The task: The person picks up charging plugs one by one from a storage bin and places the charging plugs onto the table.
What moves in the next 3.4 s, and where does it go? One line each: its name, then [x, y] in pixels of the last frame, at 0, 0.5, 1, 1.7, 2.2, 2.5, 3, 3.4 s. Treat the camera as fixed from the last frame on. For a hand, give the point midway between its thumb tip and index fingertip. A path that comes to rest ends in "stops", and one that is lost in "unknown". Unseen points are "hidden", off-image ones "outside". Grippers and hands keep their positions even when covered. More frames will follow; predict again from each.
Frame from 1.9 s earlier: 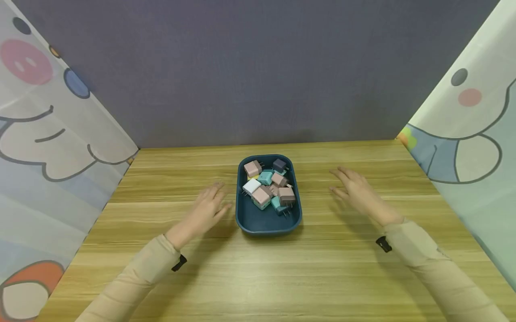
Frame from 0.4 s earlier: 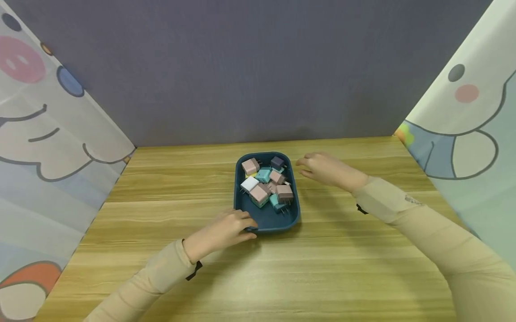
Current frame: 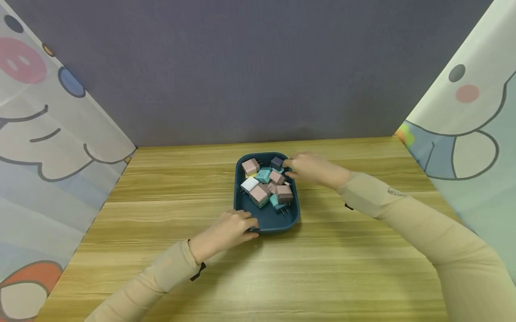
pink charging plug: [259, 194] [259, 194] [259, 194] [258, 197] [257, 197] [257, 195] [263, 182] hidden
right hand: [286, 173] [274, 183] [263, 192] [251, 196] [248, 195] [249, 195] [257, 182] unknown

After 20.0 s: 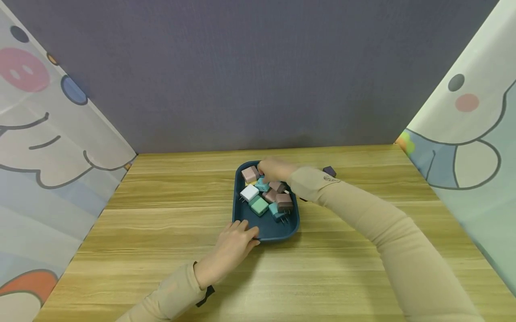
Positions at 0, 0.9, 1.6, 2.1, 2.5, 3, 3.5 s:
light blue charging plug: [262, 185] [262, 187] [263, 187] [262, 184] [260, 181] [263, 177] [273, 170]

